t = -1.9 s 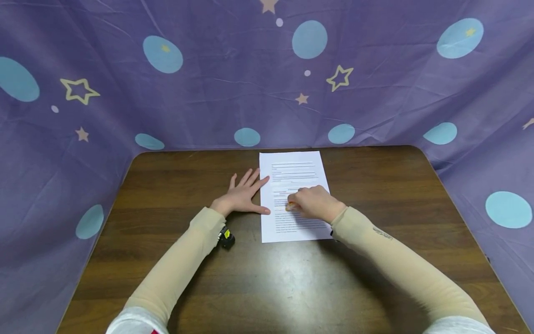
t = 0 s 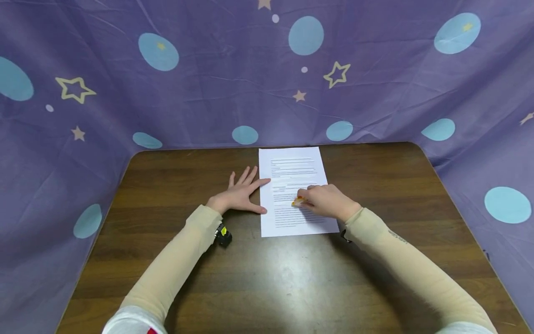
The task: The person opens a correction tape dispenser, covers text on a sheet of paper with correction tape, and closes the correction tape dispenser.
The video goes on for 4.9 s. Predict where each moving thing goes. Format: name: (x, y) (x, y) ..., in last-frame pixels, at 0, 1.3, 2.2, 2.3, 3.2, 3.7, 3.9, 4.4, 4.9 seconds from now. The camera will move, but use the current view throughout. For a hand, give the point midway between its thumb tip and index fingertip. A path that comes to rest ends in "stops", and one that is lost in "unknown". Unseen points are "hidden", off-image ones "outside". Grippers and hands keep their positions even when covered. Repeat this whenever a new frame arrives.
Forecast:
orange and clear correction tape dispenser: (299, 201) (282, 205) (299, 204) (303, 203) (327, 201) (329, 201) (329, 201) (310, 201) (284, 207)
right hand: (297, 205) (281, 207) (298, 206) (301, 206) (325, 204) (329, 203) (329, 204) (308, 204) (281, 210)

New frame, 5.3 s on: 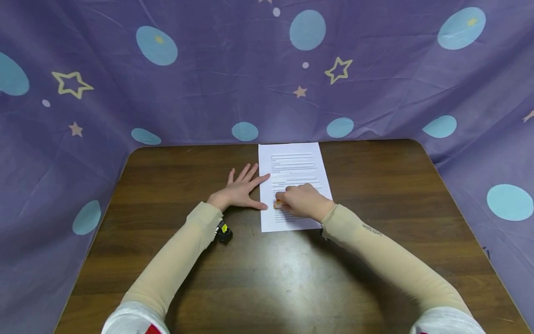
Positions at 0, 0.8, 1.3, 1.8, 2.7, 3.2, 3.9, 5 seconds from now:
orange and clear correction tape dispenser: (279, 204) (290, 203) (303, 202) (319, 201) (329, 200) (321, 202) (322, 205) (317, 202)
right hand: (276, 206) (290, 205) (304, 204) (319, 204) (328, 202) (318, 206) (321, 207) (315, 206)

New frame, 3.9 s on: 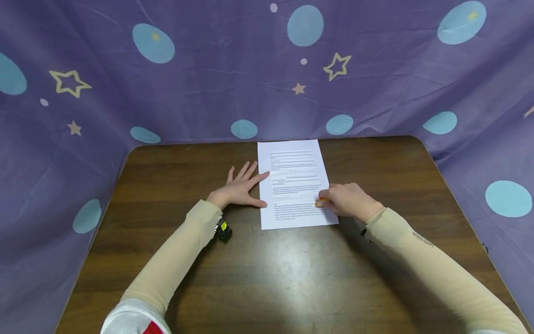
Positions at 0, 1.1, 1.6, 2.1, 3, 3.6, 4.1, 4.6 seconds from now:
orange and clear correction tape dispenser: (321, 202) (316, 200) (290, 204) (280, 207) (284, 209) (300, 206) (304, 203) (305, 207)
right hand: (320, 204) (315, 204) (288, 207) (279, 209) (285, 209) (302, 208) (304, 204) (303, 209)

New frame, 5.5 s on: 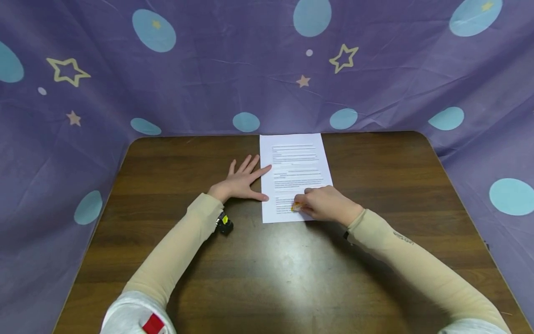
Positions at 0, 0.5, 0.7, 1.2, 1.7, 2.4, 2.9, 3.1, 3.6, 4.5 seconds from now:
orange and clear correction tape dispenser: (297, 207) (293, 208) (293, 208) (294, 210) (293, 211) (295, 211) (300, 210) (303, 210) (312, 208) (325, 207)
right hand: (295, 209) (292, 210) (293, 210) (294, 212) (295, 212) (297, 212) (302, 211) (304, 211) (312, 210) (323, 209)

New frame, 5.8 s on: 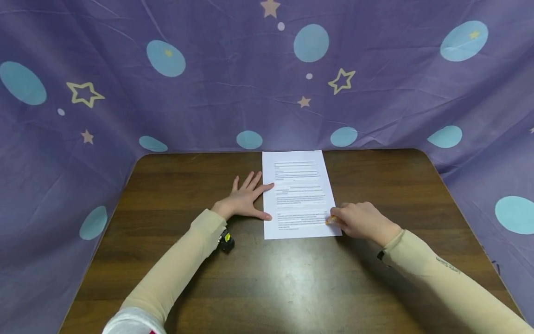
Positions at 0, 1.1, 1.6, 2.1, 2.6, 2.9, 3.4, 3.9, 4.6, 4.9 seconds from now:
orange and clear correction tape dispenser: (332, 220) (283, 229) (283, 227) (294, 227) (303, 226) (308, 226) (308, 227) (322, 221) (314, 199) (310, 199)
right hand: (331, 222) (282, 231) (283, 229) (295, 229) (305, 227) (309, 228) (306, 229) (319, 226) (307, 203) (303, 201)

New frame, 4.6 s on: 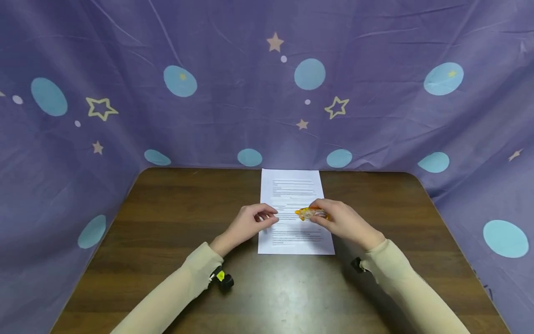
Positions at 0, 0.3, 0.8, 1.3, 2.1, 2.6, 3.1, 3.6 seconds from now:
orange and clear correction tape dispenser: (310, 213) (306, 212) (305, 213) (307, 213) (309, 216) (310, 212) (342, 200) (372, 186)
left hand: (271, 218) (288, 223) (291, 220) (287, 219) (288, 216) (281, 214) (266, 221) (262, 222)
right hand: (303, 216) (299, 215) (297, 216) (300, 216) (300, 218) (305, 214) (337, 201) (366, 188)

